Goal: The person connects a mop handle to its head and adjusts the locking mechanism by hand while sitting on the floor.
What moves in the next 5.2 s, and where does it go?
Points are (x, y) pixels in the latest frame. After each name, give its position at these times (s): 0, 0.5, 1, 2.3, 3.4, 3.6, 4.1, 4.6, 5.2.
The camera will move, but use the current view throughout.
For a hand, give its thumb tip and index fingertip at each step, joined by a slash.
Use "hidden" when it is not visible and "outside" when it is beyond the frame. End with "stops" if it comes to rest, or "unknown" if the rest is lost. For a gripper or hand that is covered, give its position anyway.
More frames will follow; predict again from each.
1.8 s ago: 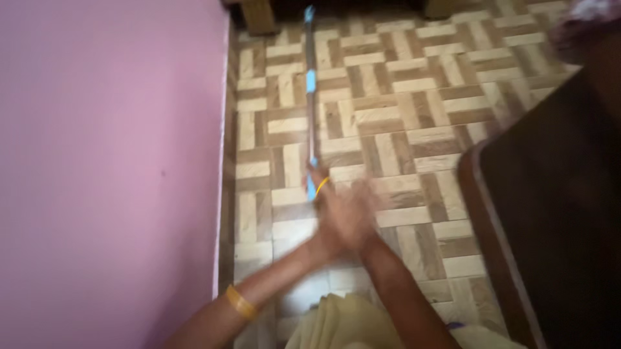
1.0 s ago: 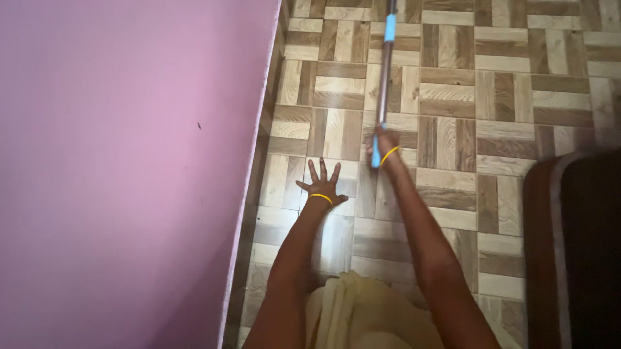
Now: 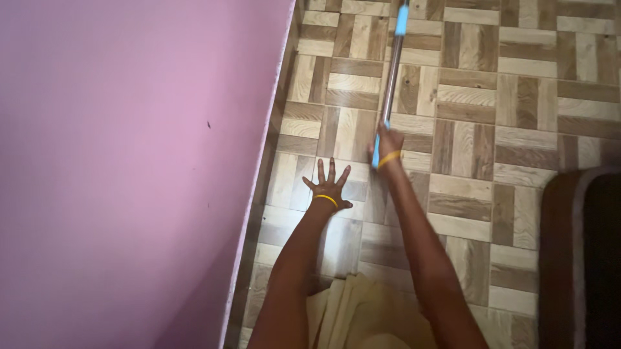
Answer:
spin mop with blue and metal handle: (402, 21) (409, 37) (417, 89) (491, 24) (481, 107) (492, 72) (482, 64) (497, 29) (421, 89)
right hand: (381, 123)/(378, 138) (383, 141)/(380, 152) (386, 194)/(384, 203) (455, 126)/(446, 139) (443, 213)/(434, 220) (454, 175)/(446, 184) (445, 170)/(434, 185) (460, 127)/(452, 140) (384, 197)/(377, 207)

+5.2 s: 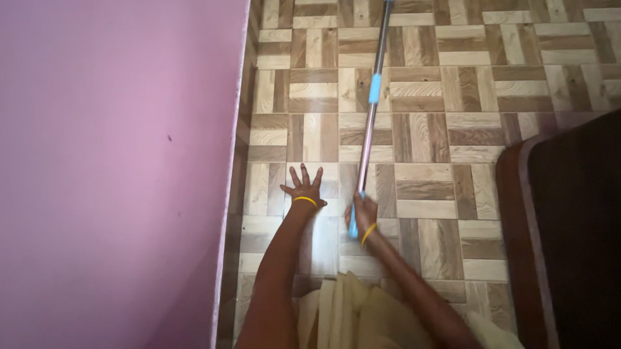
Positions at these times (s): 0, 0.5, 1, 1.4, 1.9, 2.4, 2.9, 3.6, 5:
spin mop with blue and metal handle: (375, 88) (365, 41) (340, 38) (328, 98) (337, 50) (349, 64) (380, 88) (410, 71) (365, 147)
left hand: (327, 206)/(320, 167) (328, 206)/(320, 169) (322, 191)/(317, 169) (317, 167)/(307, 158) (323, 150)/(331, 151) (355, 193)/(343, 186) (347, 223)/(341, 217) (375, 179)/(359, 156) (359, 191)/(355, 181)
right hand: (356, 192)/(352, 202) (352, 140)/(350, 153) (332, 128)/(334, 142) (318, 202)/(313, 213) (330, 127)/(332, 144) (339, 129)/(339, 138) (349, 156)/(350, 161) (384, 127)/(383, 138) (361, 133)/(362, 140)

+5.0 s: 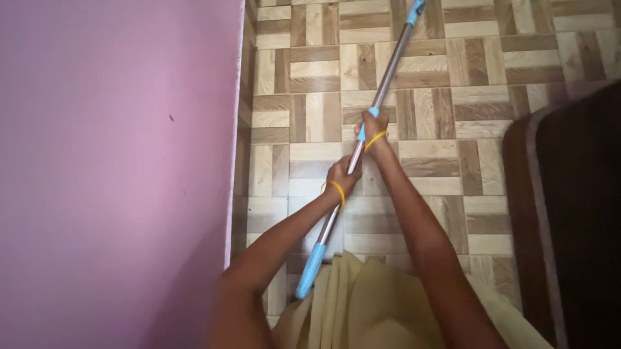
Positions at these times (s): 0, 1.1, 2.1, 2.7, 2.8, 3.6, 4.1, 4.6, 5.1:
spin mop with blue and metal handle: (368, 124) (336, 105) (335, 48) (341, 52) (341, 55) (336, 4) (333, 59) outside hidden
left hand: (362, 168)/(359, 159) (335, 146)/(341, 150) (332, 170)/(341, 179) (351, 186)/(338, 168) (353, 191)/(345, 180) (330, 156)/(316, 147) (302, 293)/(294, 265) unknown
right hand: (364, 111)/(366, 118) (345, 143)/(343, 152) (325, 151)/(327, 152) (332, 150)/(337, 156) (335, 158)/(337, 162) (330, 113)/(334, 124) (306, 234)/(305, 246) (568, 319)/outside unknown

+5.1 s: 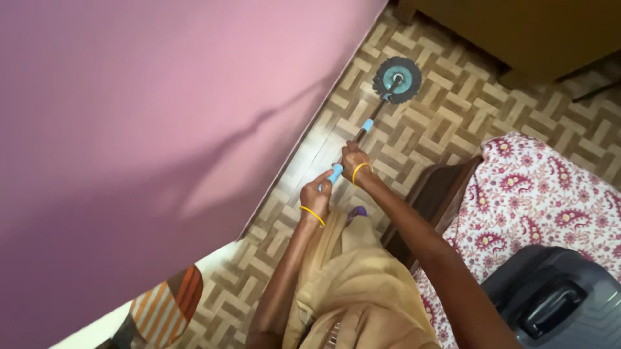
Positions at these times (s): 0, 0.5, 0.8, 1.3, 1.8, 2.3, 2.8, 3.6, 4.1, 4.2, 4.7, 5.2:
spin mop with blue and metal handle: (367, 126) (300, 177) (315, 151) (371, 75) (391, 27) (387, 33) (450, 69) (446, 130) (310, 181) (292, 188) (307, 165) (388, 150)
left hand: (327, 181)/(331, 171) (252, 242)/(256, 230) (285, 210)/(285, 189) (364, 127)/(367, 104) (381, 53)/(380, 42) (344, 47)/(353, 45) (395, 64)/(403, 68) (399, 131)/(407, 135) (259, 234)/(268, 227) (244, 250)/(252, 239) (241, 208)/(262, 201) (339, 169)/(352, 178)
right hand: (339, 165)/(345, 154) (282, 211)/(278, 204) (302, 182)/(300, 174) (359, 114)/(360, 106) (378, 68)/(372, 58) (364, 67)/(361, 61) (410, 94)/(409, 89) (408, 146)/(410, 144) (296, 199)/(298, 196) (283, 207)/(285, 204) (298, 182)/(296, 179) (365, 168)/(366, 162)

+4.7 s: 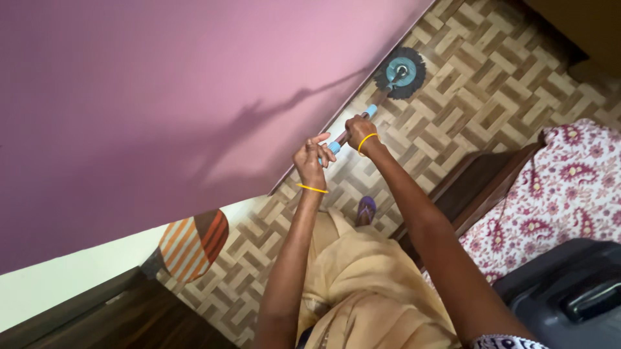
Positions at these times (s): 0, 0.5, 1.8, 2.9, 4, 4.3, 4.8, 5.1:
spin mop with blue and metal handle: (371, 111) (455, 108) (293, 199) (403, 174) (273, 247) (243, 242) (309, 202) (354, 202)
left hand: (309, 137)/(327, 136) (408, 115)/(419, 127) (240, 251)/(249, 241) (363, 207)/(370, 211) (199, 289)/(210, 291) (174, 296)/(187, 294) (262, 246)/(272, 250) (310, 241)/(317, 247)
right hand: (351, 133)/(350, 130) (420, 130)/(422, 123) (287, 205)/(287, 202) (382, 184)/(383, 181) (266, 240)/(267, 239) (245, 241)/(244, 238) (303, 210)/(305, 208) (342, 209)/(343, 207)

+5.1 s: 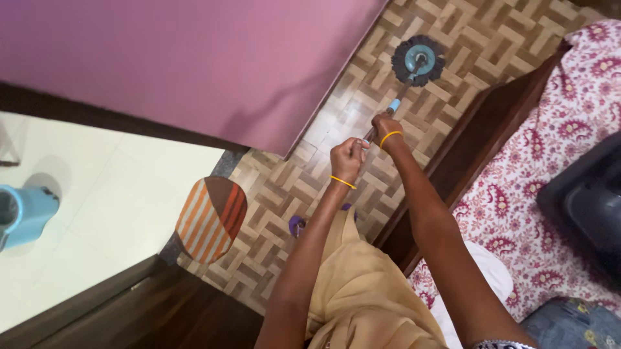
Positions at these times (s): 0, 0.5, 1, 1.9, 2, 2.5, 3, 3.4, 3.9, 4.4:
spin mop with blue and metal handle: (394, 105) (435, 133) (391, 184) (339, 230) (342, 226) (342, 192) (317, 189) (262, 247) (208, 316) (243, 276)
left hand: (359, 141)/(366, 148) (406, 161)/(410, 171) (343, 202)/(349, 211) (267, 241)/(295, 240) (265, 241)/(294, 239) (280, 241)/(301, 243) (274, 263)/(293, 255) (177, 331)/(192, 315) outside outside/(161, 348)
right hand: (375, 130)/(376, 127) (403, 158)/(411, 148) (360, 185)/(366, 182) (334, 205)/(336, 205) (333, 206)/(333, 205) (331, 191)/(330, 188) (318, 194)/(316, 190) (266, 235)/(265, 231) (216, 296)/(216, 292) (247, 263)/(247, 260)

